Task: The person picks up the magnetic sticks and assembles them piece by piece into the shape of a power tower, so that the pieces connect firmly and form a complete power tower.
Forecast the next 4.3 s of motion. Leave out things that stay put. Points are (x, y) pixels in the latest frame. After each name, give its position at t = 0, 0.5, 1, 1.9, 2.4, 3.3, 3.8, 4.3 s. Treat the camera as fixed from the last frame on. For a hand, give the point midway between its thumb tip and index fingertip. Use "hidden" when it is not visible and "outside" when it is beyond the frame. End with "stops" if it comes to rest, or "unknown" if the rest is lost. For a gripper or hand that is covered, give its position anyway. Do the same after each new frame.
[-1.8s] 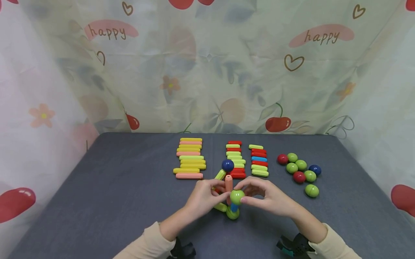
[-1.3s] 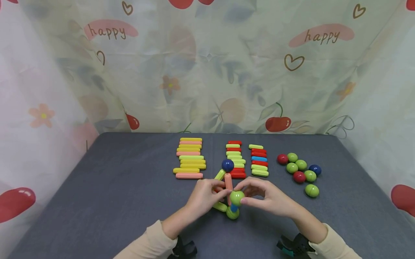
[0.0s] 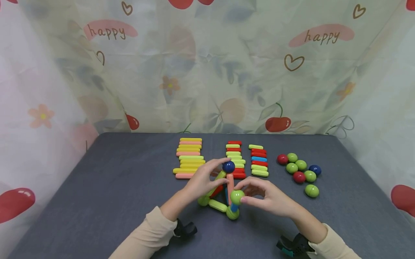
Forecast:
long pink magnetic stick: (185, 176) (185, 176) (185, 176) (185, 176) (192, 178) (218, 191) (226, 201) (227, 201)
left hand: (229, 169) (225, 169) (219, 170) (194, 172) (189, 177) (219, 190) (223, 203) (224, 204)

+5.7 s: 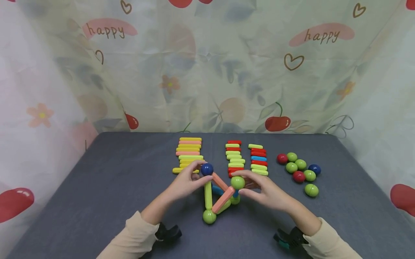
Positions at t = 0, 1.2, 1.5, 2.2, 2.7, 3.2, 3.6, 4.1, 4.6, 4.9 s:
magnetic stick-and-ball tower: (219, 194) (207, 190) stops
long pink magnetic stick: (220, 183) (203, 180) (205, 180) (207, 179) stops
long pink magnetic stick: (223, 200) (217, 186) (219, 185) (221, 184) (221, 181) stops
short lime magnetic stick: (260, 172) (258, 173) (258, 172) (235, 189) (226, 197) stops
green magnetic ball: (291, 168) (291, 168) (291, 168) (291, 168) (291, 168) (291, 168) (291, 167) (292, 167) (285, 165) (253, 171)
left hand: (211, 170) (192, 186) (196, 185) (199, 182) stops
right hand: (235, 181) (256, 173) (257, 172) (234, 189) (225, 197) (227, 195) (270, 164) (287, 162) (280, 161) (253, 168)

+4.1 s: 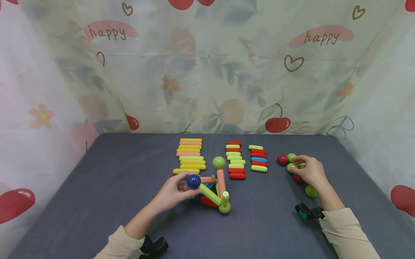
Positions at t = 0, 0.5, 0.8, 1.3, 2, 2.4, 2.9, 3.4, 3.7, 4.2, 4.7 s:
green magnetic ball: (292, 168) (285, 166) (253, 171) (226, 190) (227, 191) (228, 191) (228, 191) (228, 191) (228, 191) (232, 192) (232, 192)
short red magnetic stick: (237, 176) (237, 176) (237, 176) (237, 176) (237, 176) (237, 176) (236, 176) (240, 178) (241, 170) (231, 173) (228, 177)
right hand: (287, 163) (280, 162) (253, 169) (228, 187) (228, 187) (243, 172) (238, 174) (240, 176) (240, 171) (231, 174) (227, 175)

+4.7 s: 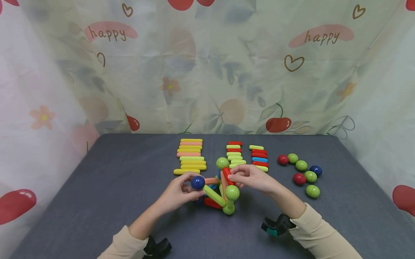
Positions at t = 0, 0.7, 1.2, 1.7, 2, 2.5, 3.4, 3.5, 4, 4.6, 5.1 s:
long pink magnetic stick: (211, 181) (211, 181) (211, 181) (211, 181) (212, 180) (215, 180) (220, 181) stops
short lime magnetic stick: (230, 204) (230, 204) (230, 204) (230, 204) (229, 203) (227, 207) (226, 211) stops
green magnetic ball: (232, 192) (231, 192) (231, 192) (231, 192) (231, 192) (228, 197) (228, 200) stops
short red magnetic stick: (228, 177) (227, 177) (226, 177) (226, 177) (226, 176) (228, 181) (233, 185) stops
short lime magnetic stick: (262, 168) (262, 168) (262, 168) (259, 168) (259, 169) (256, 163) (223, 167) (223, 169) (223, 172) stops
left hand: (204, 184) (204, 184) (203, 179) (206, 182) (207, 180) (207, 180) (211, 172) stops
right hand: (228, 175) (227, 180) (250, 163) (258, 168) (259, 169) (256, 163) (225, 166) (224, 168) (223, 171) (244, 156) (256, 163)

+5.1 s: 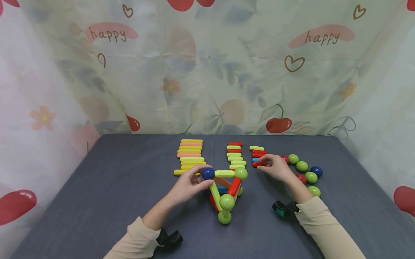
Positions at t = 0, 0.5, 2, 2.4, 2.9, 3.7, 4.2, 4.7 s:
short red magnetic stick: (258, 165) (258, 166) (217, 184) (217, 184) (217, 186) stops
right hand: (256, 164) (257, 166) (213, 179) (213, 181) (215, 182) (262, 160) (256, 161) (251, 153)

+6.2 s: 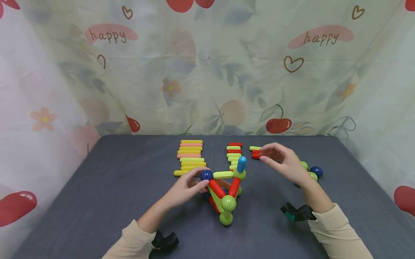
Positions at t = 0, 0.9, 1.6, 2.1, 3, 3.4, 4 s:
red magnetic ball: hidden (282, 161) (243, 153) stops
long yellow magnetic stick: (182, 173) (182, 173) (182, 173) (182, 173) (183, 169) (199, 159) (231, 178)
left hand: (210, 174) (208, 176) (208, 176) (206, 175) (180, 171) (199, 166) (230, 185)
right hand: (259, 154) (279, 159) (246, 151) (242, 151) stops

